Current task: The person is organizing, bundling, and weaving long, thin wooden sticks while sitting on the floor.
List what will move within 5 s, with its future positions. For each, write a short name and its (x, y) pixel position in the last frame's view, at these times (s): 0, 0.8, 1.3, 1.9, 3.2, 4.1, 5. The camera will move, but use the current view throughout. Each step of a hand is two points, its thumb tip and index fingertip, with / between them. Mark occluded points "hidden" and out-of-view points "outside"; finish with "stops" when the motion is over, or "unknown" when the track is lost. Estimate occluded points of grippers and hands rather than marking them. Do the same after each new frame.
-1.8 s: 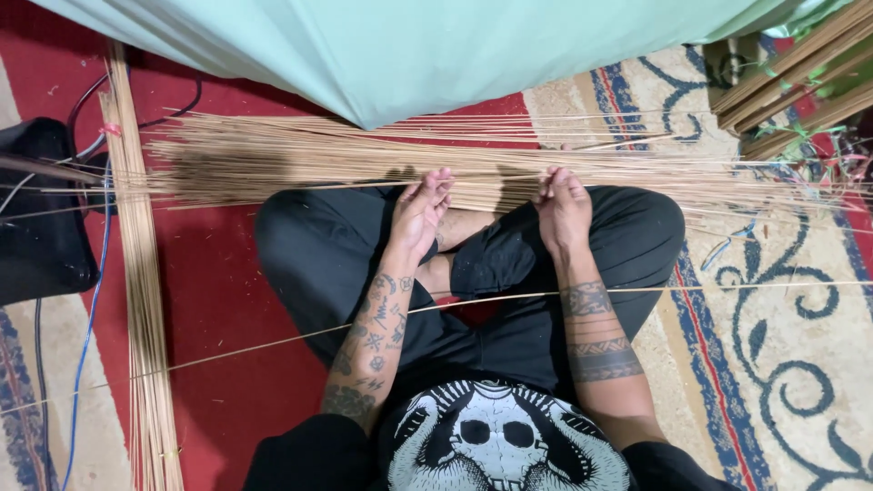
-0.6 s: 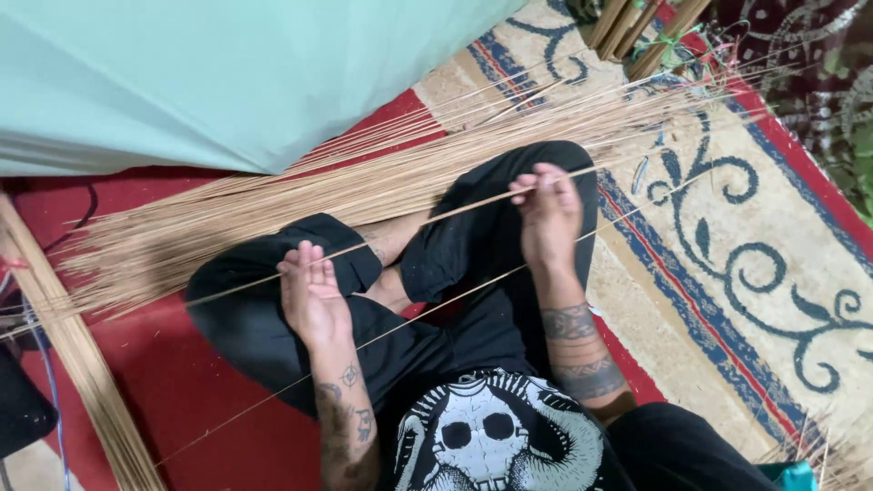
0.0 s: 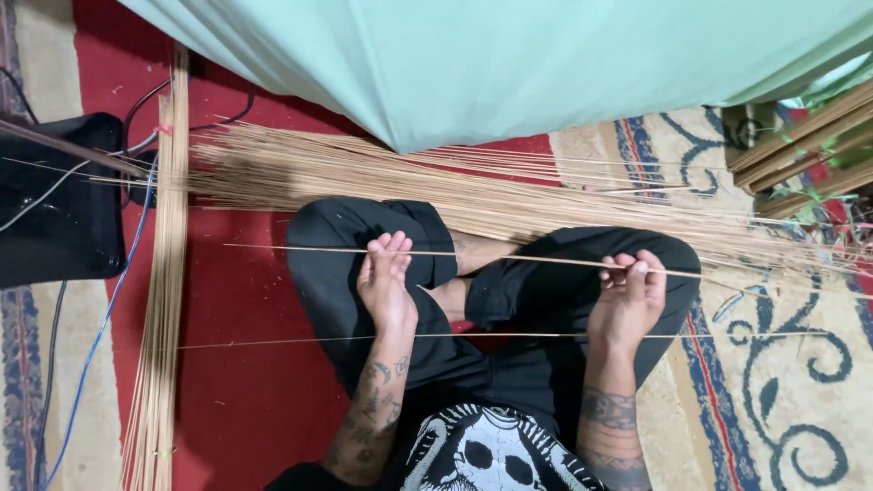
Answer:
small bunch of thin wooden sticks: (491, 334) (491, 334) (491, 334) (491, 334) (487, 319) (398, 327) (451, 302)
long thin wooden stick: (484, 255) (492, 287) (495, 310) (519, 332) hidden hidden hidden
left hand: (376, 245)/(392, 234) (470, 285)/(491, 292) (492, 317)/(503, 309) (496, 343)/(502, 329) (441, 330)/(446, 321) (475, 338)/(480, 336) (455, 206)/(456, 200)
right hand: (641, 263)/(642, 252) (564, 281)/(561, 271) (584, 293)/(583, 279) (712, 322)/(758, 322) (795, 320)/(815, 299) (767, 334)/(855, 356) (474, 254)/(475, 247)

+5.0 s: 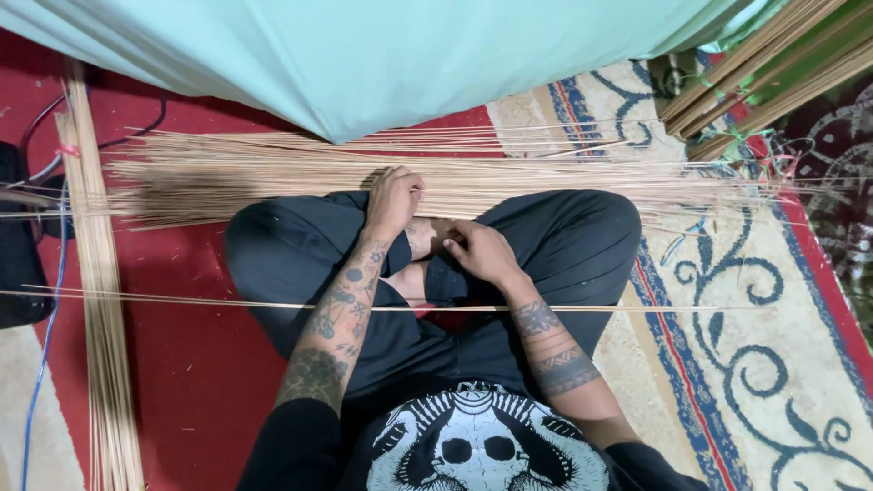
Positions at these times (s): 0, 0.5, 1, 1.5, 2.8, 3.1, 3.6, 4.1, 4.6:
long thin wooden stick: hidden hidden hidden hidden (610, 142) (309, 45) (187, 245) (233, 213) (354, 219)
left hand: (421, 195)/(421, 188) (428, 198)/(432, 194) (431, 207)/(436, 202) (433, 208)/(438, 203) (423, 177)/(435, 167) (434, 172)/(439, 163) (401, 204)/(402, 198) (339, 203)/(335, 192) (380, 217)/(386, 207)
right hand: (448, 244)/(447, 237) (466, 211)/(470, 191) (524, 187)/(517, 183) (510, 190)/(513, 201) (519, 187)/(509, 179) (484, 198)/(478, 188) (492, 193)/(492, 178) (529, 178)/(523, 181) (566, 198)/(556, 188)

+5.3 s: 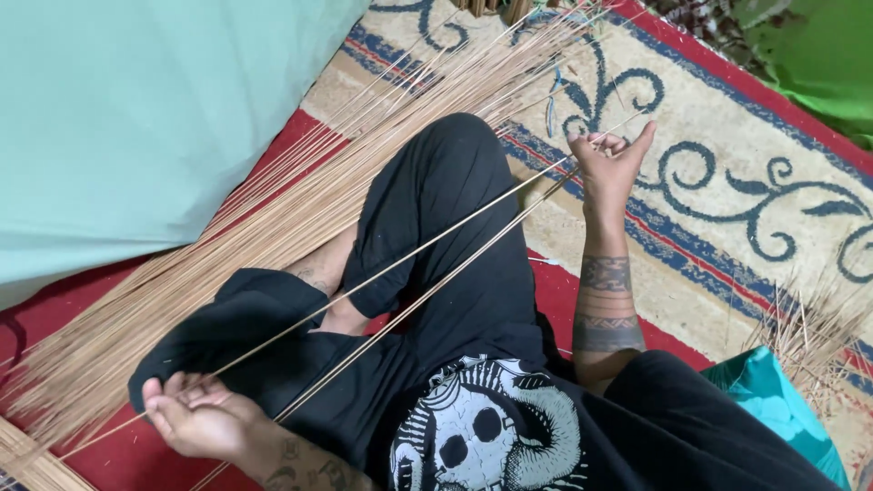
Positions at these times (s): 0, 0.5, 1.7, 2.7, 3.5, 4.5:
small bunch of thin wooden sticks: (416, 303) (416, 303) (405, 303) (366, 297) (344, 316) (344, 286)
long thin wooden stick: (362, 285) (360, 305) hidden hidden hidden hidden
left hand: (143, 406)/(144, 383) (153, 410)/(146, 388) (401, 308)/(394, 291) (353, 309)/(356, 298) (352, 293)/(356, 284) (311, 309)/(319, 310)
right hand: (582, 137)/(656, 124) (618, 144)/(634, 130) (477, 113)/(470, 87) (452, 113)/(454, 77) (479, 118)/(478, 98) (539, 133)/(542, 144)

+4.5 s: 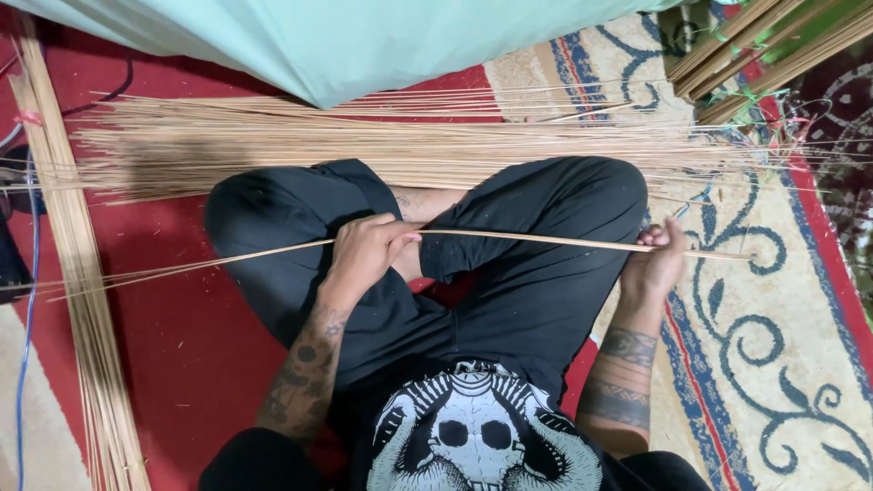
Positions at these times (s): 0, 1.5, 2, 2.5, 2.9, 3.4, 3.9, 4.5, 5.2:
small bunch of thin wooden sticks: (402, 232) (424, 286) stops
left hand: (415, 232)/(415, 237) (426, 150)/(430, 150) (410, 146)/(417, 143) (383, 136)/(387, 131) (406, 143)/(410, 139) (425, 152)/(429, 145) (416, 148)/(426, 135) (382, 139)/(370, 119) (430, 146)/(431, 143)
right hand: (687, 226)/(683, 236) (480, 170)/(484, 162) (551, 123)/(550, 116) (546, 131)/(554, 119) (537, 128)/(538, 109) (531, 134)/(520, 133) (551, 127)/(535, 126) (526, 136)/(513, 138) (464, 174)/(462, 157)

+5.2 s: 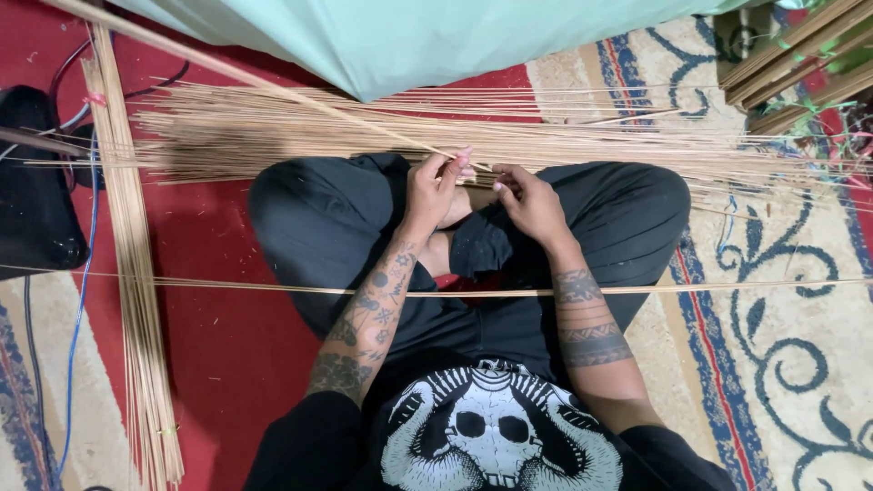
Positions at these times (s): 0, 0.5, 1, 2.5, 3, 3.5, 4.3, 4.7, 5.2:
long thin wooden stick: (225, 68) (198, 152) (211, 213) (382, 178) (433, 176) (453, 175) (504, 165) (515, 176) (516, 169)
left hand: (468, 160)/(468, 157) (469, 172)/(474, 163) (471, 172)/(472, 163) (450, 163)/(465, 162) (410, 148)/(447, 148) (406, 143)/(450, 142) (452, 167)/(456, 144) (448, 170)/(455, 164) (432, 161)/(437, 157)
right hand: (498, 188)/(497, 170) (501, 183)/(497, 162) (500, 185)/(514, 149) (534, 156)/(517, 157) (555, 157)/(539, 153) (528, 163)/(522, 164) (530, 158)/(523, 172) (513, 166)/(510, 172) (533, 160)/(521, 161)

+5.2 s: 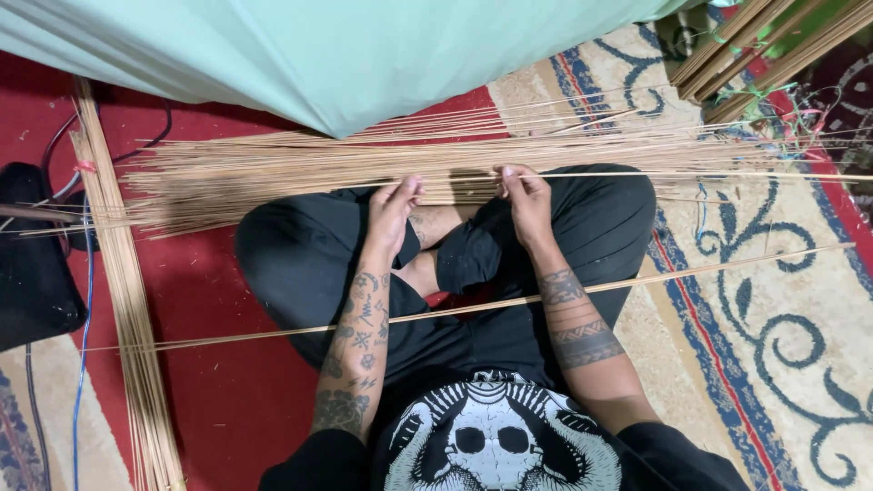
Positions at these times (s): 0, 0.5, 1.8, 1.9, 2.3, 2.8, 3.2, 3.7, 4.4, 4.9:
small bunch of thin wooden sticks: (450, 311) (450, 311) (450, 311) (450, 311) (450, 311) (450, 311) (450, 311) (450, 311) (447, 268) (432, 262)
long thin wooden stick: (491, 177) (492, 181) (446, 178) (434, 178) (432, 201) (418, 236) (458, 257) (471, 287) hidden hidden
left hand: (411, 179)/(416, 175) (417, 173)/(420, 164) (378, 179)/(378, 188) (359, 186)/(360, 192) (359, 213)/(363, 203) (393, 228)/(400, 221) (399, 260)/(405, 256) (540, 333)/(525, 280) (437, 288)/(441, 286) (430, 271)/(432, 271)
right hand: (507, 167)/(496, 169) (517, 166)/(513, 156) (528, 162)/(514, 160) (537, 160)/(526, 158) (552, 164)/(543, 157) (501, 227)/(485, 221) (687, 218)/(721, 211) (761, 267)/(787, 295) (729, 172)/(774, 176) (744, 189)/(717, 165)

